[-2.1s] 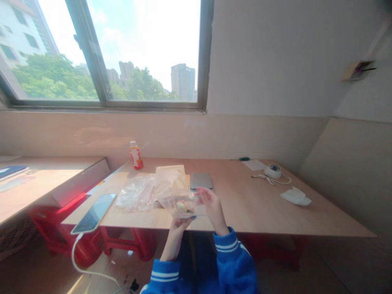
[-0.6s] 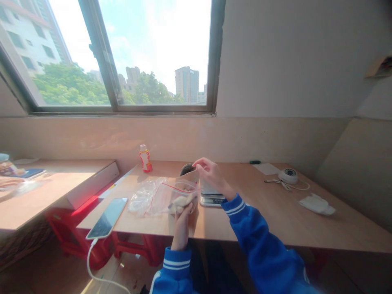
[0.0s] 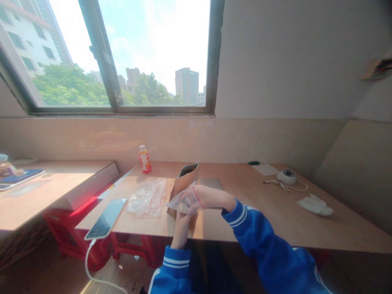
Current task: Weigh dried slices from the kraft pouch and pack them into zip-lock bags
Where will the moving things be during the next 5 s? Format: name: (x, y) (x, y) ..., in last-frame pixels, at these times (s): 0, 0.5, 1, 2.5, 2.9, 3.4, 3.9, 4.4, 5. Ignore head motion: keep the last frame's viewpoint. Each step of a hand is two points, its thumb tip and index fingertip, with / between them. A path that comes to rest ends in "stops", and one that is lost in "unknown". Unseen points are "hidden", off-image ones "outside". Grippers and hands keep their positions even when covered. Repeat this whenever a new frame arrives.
dark-edged dried slice: hidden (195, 159) (189, 166) hidden hidden hidden hidden hidden hidden
small dried slice: hidden hidden hidden hidden hidden hidden (194, 186) (188, 171) hidden
left hand: (195, 206)/(188, 198) (193, 209)/(190, 206) (194, 210)/(191, 205) (194, 205)/(192, 198) (196, 207)/(194, 203) (201, 211)/(192, 199) unknown
right hand: (186, 212)/(182, 205) (195, 162)/(193, 157) (192, 165)/(190, 160) (196, 172)/(191, 177) (194, 185)/(187, 188) unknown

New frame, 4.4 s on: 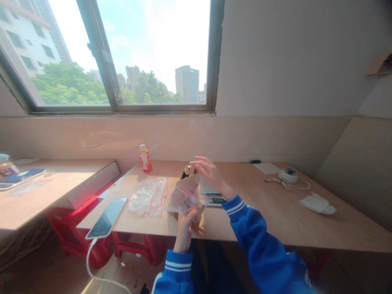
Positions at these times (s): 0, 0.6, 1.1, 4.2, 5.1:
left hand: (197, 208)/(195, 204) (198, 205)/(191, 194) (194, 203)/(186, 192) (189, 201)/(187, 193) unknown
right hand: (194, 167)/(190, 166) (200, 190)/(197, 194) (193, 215)/(188, 204) (189, 171)/(185, 169) (187, 174)/(181, 171)

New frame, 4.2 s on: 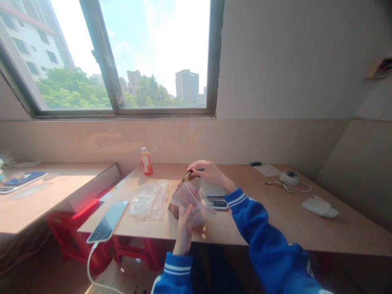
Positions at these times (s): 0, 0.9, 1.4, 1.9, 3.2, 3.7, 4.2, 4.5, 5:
clear zip-lock bag with red seal: (189, 203) (185, 205) (184, 206) (151, 196) stops
right hand: (191, 173)/(187, 172) (189, 177)/(183, 174) (192, 180)/(189, 175) (195, 183)/(188, 173) (207, 195)/(205, 191) (234, 200)/(231, 198) (226, 204)/(218, 202) (223, 205)/(217, 205) (238, 201)/(232, 199)

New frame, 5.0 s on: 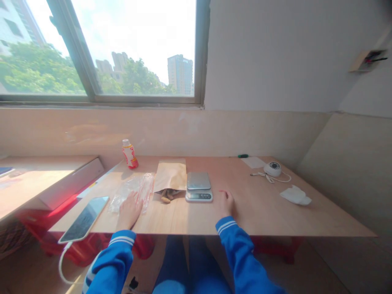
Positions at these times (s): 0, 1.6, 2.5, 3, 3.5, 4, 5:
bunch of dried slices: (168, 196) hidden (194, 179) stops
right hand: (222, 193)/(216, 191) (225, 184)/(223, 185) stops

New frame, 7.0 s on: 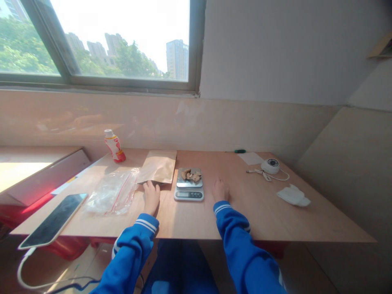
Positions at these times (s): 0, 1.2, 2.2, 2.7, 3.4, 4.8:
clear zip-lock bag with red seal: (115, 191) (115, 191) (115, 191) (115, 191) (114, 192) (161, 180)
pale dried slice: hidden (156, 188) (187, 181) stops
left hand: (157, 189)/(156, 186) (159, 190)/(152, 190) (180, 186)/(180, 176) (176, 184)/(174, 178) (118, 199)/(116, 196) (163, 198)/(162, 197)
right hand: (217, 181)/(216, 182) (217, 181)/(217, 182) (217, 181)/(217, 182) (217, 181)/(216, 182) (217, 181)/(216, 183) (167, 199)/(165, 198)

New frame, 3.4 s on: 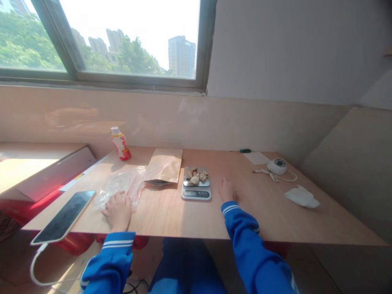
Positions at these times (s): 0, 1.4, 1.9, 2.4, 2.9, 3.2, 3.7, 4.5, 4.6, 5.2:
clear zip-lock bag with red seal: (122, 189) (171, 179) (178, 181) (171, 193) stops
bunch of dried slices: (203, 176) (203, 176) (203, 176) hidden hidden hidden (193, 175) (193, 176) (193, 176) (180, 178)
pale dried slice: (195, 180) (195, 180) (194, 180) (194, 180) (184, 175) hidden hidden hidden hidden hidden
left hand: (126, 197)/(124, 194) (173, 197)/(172, 195) (163, 189)/(164, 193) (163, 188)/(165, 193) stops
right hand: (224, 181)/(223, 182) (177, 198)/(174, 197) (196, 182)/(193, 187) (197, 185)/(193, 178) (183, 178)/(185, 174) (193, 176)/(190, 171) (200, 174)/(199, 172) (193, 179)/(191, 174) (191, 178)/(191, 175) (182, 174)/(182, 177)

